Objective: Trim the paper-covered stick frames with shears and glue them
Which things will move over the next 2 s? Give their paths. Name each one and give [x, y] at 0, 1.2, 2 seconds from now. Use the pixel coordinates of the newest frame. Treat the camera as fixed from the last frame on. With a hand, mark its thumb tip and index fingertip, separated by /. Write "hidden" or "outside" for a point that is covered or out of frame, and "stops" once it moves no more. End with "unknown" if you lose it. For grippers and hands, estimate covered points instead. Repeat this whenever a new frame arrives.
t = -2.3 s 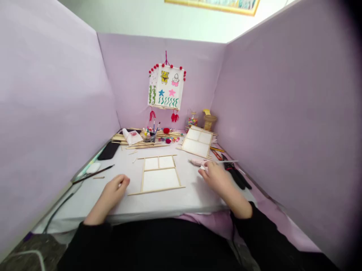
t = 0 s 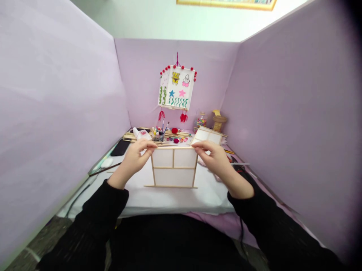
paper-covered stick frame: [174, 167] [166, 165] [163, 167]
black pruning shears: hidden [246, 171] [220, 156]
left hand: [154, 148]/[156, 149] [148, 143]/[143, 140] [143, 145]/[139, 147]
right hand: [198, 148]/[192, 147] [247, 176]/[252, 176] [215, 171]/[221, 174]

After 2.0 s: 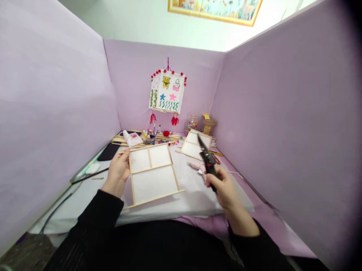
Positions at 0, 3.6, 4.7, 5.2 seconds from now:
paper-covered stick frame: [153, 172] [171, 194] [168, 192] [180, 183]
black pruning shears: [208, 160] [208, 159] [210, 164] [228, 165]
left hand: [132, 150]/[128, 152] [136, 170]/[137, 167] unknown
right hand: [204, 175]/[210, 177] [198, 170]/[200, 172] [197, 171]/[196, 173] [202, 173]/[210, 169]

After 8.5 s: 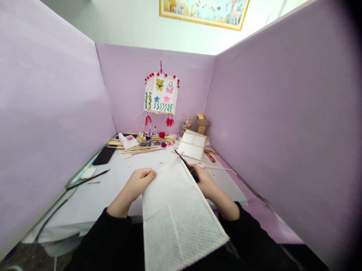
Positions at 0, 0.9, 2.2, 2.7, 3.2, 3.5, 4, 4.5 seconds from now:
paper-covered stick frame: [174, 211] [157, 197] [149, 150] [136, 151] [139, 145] [140, 149] [138, 153] [141, 154]
black pruning shears: [190, 168] [195, 153] [192, 174] [174, 175] [177, 177] [184, 165] [207, 175] [192, 171]
left hand: [158, 173]/[154, 181] [167, 187]/[163, 191] [130, 160]/[128, 157] [112, 148]/[115, 145] [133, 135]/[137, 133] [134, 137]/[139, 134] [132, 140]/[138, 136] [135, 140]/[141, 136]

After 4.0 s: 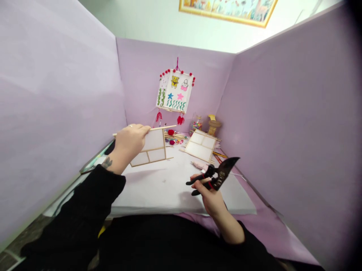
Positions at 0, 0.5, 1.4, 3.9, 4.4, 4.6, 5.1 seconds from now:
paper-covered stick frame: [148, 147] [151, 148] [165, 135] [163, 161] [174, 193] [165, 207] [162, 202]
black pruning shears: [216, 176] [200, 171] [186, 170] hidden [195, 156] [187, 167] [184, 168]
left hand: [144, 134]/[150, 130] [147, 133]/[152, 130] [159, 126]/[166, 121] [168, 185]/[184, 175] [140, 181]/[153, 167] [164, 162]/[169, 160] [175, 156]/[177, 160]
right hand: [195, 181]/[194, 181] [194, 195]/[184, 181] [182, 184]/[177, 181] unknown

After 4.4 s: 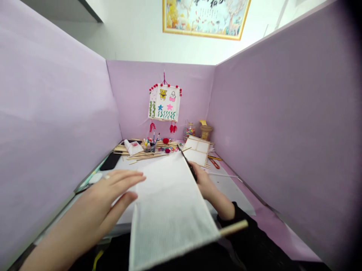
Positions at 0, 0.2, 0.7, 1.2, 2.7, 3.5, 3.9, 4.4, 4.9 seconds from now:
paper-covered stick frame: [167, 203] [161, 219] [158, 214] [157, 217] [157, 214] [157, 214] [157, 215] [157, 212] [145, 161]
black pruning shears: [188, 163] [181, 175] [178, 176] [178, 177] [177, 176] [177, 175] [177, 176] [183, 172] [202, 167]
left hand: [134, 195]/[145, 180] [157, 173]/[163, 170] [167, 166]/[169, 169] [168, 168]/[168, 173] [167, 168]/[163, 170] [167, 168]/[164, 170] [167, 168]/[163, 170] [165, 166]/[161, 169] [143, 149]/[143, 145]
right hand: [186, 178]/[184, 164] [188, 187]/[185, 172] [180, 189]/[177, 184] [181, 189]/[176, 181] [182, 185]/[180, 182] [182, 185]/[180, 183] [180, 186]/[178, 175] [182, 180]/[185, 180] [190, 169]/[192, 174]

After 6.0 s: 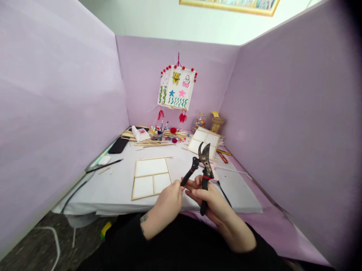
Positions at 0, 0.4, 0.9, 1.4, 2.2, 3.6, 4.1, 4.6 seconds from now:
paper-covered stick frame: [152, 177] [152, 177] [153, 177] [163, 187] [170, 207] [170, 204] [167, 202] [171, 157]
black pruning shears: [201, 167] [208, 169] [204, 169] [196, 171] [190, 168] [192, 173] [199, 167] [213, 165]
left hand: [181, 188]/[185, 190] [156, 164]/[155, 166] [159, 157]/[158, 158] [168, 150]/[167, 155] [174, 165]/[172, 173] [174, 163]/[169, 172] [173, 162]/[168, 170] [151, 154]/[151, 153]
right hand: [193, 193]/[197, 187] [197, 186]/[195, 179] [199, 186]/[195, 179] [196, 184]/[193, 174] [193, 190]/[189, 188] [196, 188]/[190, 176] [197, 178]/[198, 177] [207, 174]/[207, 178]

